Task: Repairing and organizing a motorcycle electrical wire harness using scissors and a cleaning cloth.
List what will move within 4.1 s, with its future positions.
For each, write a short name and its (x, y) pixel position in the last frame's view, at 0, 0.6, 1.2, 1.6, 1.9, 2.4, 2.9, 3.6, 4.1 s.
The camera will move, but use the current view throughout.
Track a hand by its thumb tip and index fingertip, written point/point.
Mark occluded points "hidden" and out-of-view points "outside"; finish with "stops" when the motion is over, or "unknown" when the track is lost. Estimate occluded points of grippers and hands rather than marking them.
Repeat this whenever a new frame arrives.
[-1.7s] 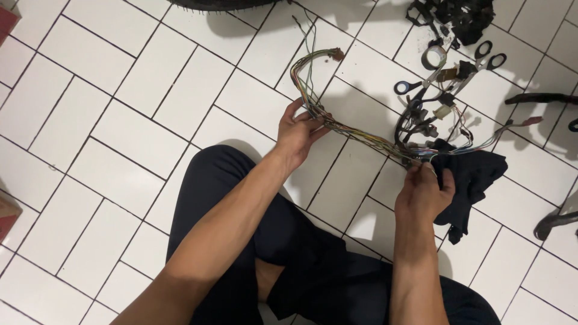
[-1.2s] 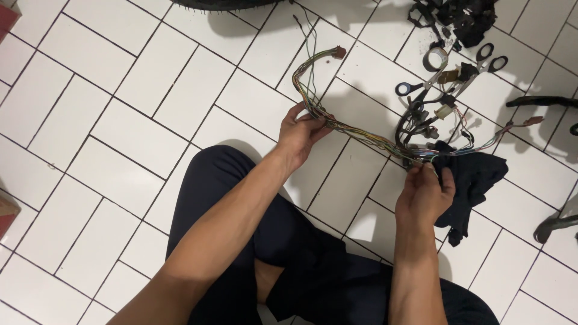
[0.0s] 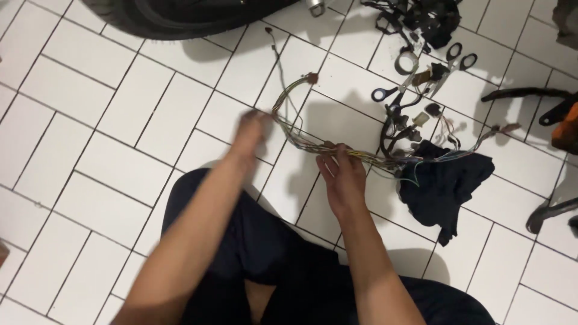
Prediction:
multicolored wire harness: (366, 157) (360, 157) (358, 160) (369, 158) (376, 159) (380, 152) (378, 160) stops
left hand: (270, 114)/(271, 113) (256, 70)/(258, 67) (217, 62)/(220, 62) (265, 105)/(234, 81) (418, 171)/(424, 156) (411, 148)/(421, 144) (400, 155)/(409, 151) (390, 159)/(400, 152) (403, 155)/(399, 140)
right hand: (342, 145)/(337, 145) (342, 148)/(335, 145) (345, 150)/(338, 147) (345, 149)/(339, 148) (349, 153)/(344, 145) (376, 192)/(372, 185) (420, 153)/(417, 144) (429, 143)/(424, 146) (420, 148)/(416, 143)

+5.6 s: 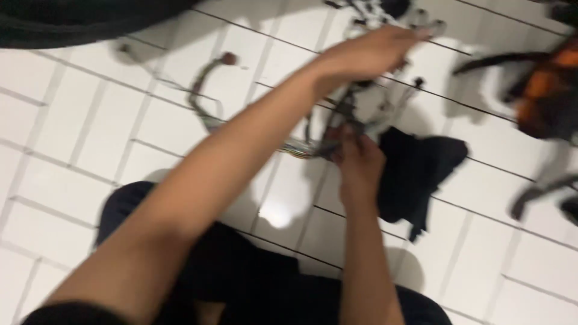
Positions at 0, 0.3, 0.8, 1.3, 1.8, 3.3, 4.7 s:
multicolored wire harness: (303, 149) (312, 151) (311, 147) (302, 144) (300, 148) (307, 152) (293, 132)
dark cleaning cloth: (415, 173) (415, 173) (415, 173) (415, 173) (415, 173) (415, 173) (390, 144)
left hand: (426, 37)/(419, 56) (324, 138)/(330, 121) (328, 158)/(332, 148) (317, 154)/(324, 149) (312, 158)/(320, 151) (328, 165)/(335, 155) (321, 146)/(322, 129)
right hand: (348, 131)/(341, 134) (361, 129)/(357, 131) (403, 121)/(403, 114) (422, 125)/(420, 123) (427, 125)/(412, 124) (426, 125)/(416, 97) (414, 143)/(436, 141)

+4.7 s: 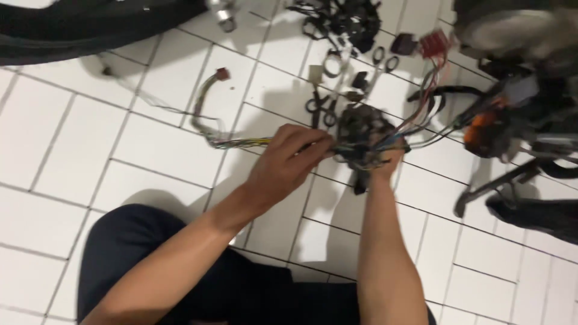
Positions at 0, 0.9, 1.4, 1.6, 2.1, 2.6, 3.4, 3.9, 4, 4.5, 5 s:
multicolored wire harness: (303, 144) (290, 167) (272, 183) (276, 176) (273, 188) (281, 168) (289, 179) (283, 179) (286, 181) (292, 182) (292, 180)
dark cleaning cloth: (366, 149) (384, 232) (427, 137) (378, 164) (470, 136) (407, 190) (416, 164) stops
left hand: (328, 156)/(332, 141) (327, 161)/(324, 131) (331, 182)/(368, 174) (339, 139)/(371, 135) (388, 213)/(407, 188) (293, 190)/(295, 176) (290, 192)/(288, 171) (289, 198)/(283, 179) (287, 203)/(282, 176) (284, 209)/(282, 175) (282, 213)/(283, 173)
right hand: (387, 147)/(404, 145) (399, 230)/(395, 215) (424, 131)/(447, 128) (387, 155)/(416, 135) (441, 137)/(463, 127) (418, 173)/(452, 182) (428, 159)/(403, 150) (396, 160)/(393, 167) (387, 164)/(390, 168) (382, 171)/(382, 165) (381, 172)/(385, 163)

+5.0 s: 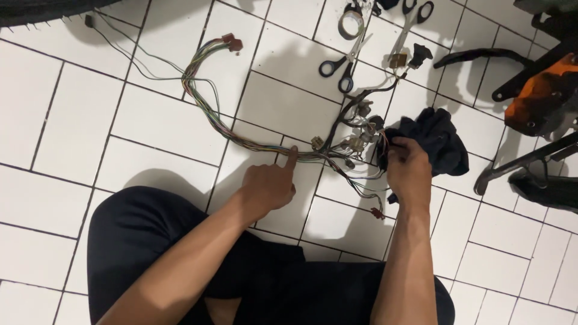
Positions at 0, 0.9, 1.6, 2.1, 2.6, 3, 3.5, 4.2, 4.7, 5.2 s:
right hand: (393, 151)/(396, 141) (394, 143)/(402, 136) (390, 140)/(399, 136) (399, 146)/(400, 135) (399, 148)/(400, 135) (389, 139)/(391, 128) (373, 137)/(374, 133) (407, 125)/(388, 138) (404, 124)/(389, 136) (385, 128)/(375, 127)

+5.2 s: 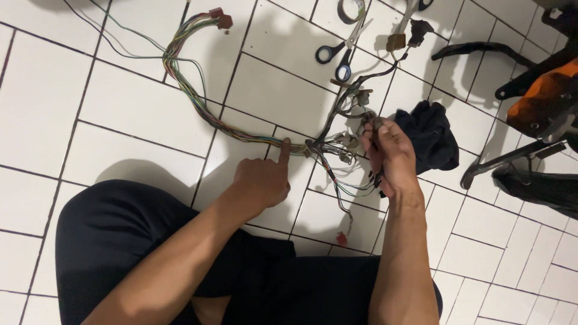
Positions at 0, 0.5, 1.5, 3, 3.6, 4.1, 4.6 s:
right hand: (385, 126)/(375, 124) (370, 126)/(375, 120) (355, 131)/(361, 119) (404, 117)/(393, 122) (466, 116)/(426, 121) (309, 164)/(307, 138) (375, 129)/(365, 120)

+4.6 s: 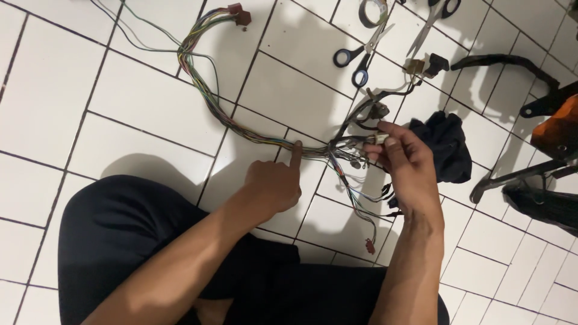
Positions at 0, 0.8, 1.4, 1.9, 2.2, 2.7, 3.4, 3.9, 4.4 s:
multicolored wire harness: (303, 150) (305, 148) (305, 149) (306, 149) (307, 148) (307, 147) (300, 148) (336, 174) (331, 156)
dark cleaning cloth: (439, 149) (439, 149) (439, 149) (439, 149) (439, 149) (439, 149) (426, 169) (337, 223) (353, 192)
left hand: (292, 190)/(294, 143) (291, 187)/(295, 142) (290, 187)/(296, 142) (295, 188)/(298, 142) (293, 186)/(297, 141) (289, 184)/(298, 140) (318, 179)/(320, 147) (355, 191)/(371, 182) (364, 176)/(376, 158)
right hand: (389, 137)/(378, 126) (386, 142)/(378, 131) (388, 136)/(379, 128) (391, 129)/(377, 123) (381, 133)/(385, 125) (382, 130)/(388, 125) (380, 172)/(432, 147) (348, 196)/(361, 187) (329, 155)/(353, 154)

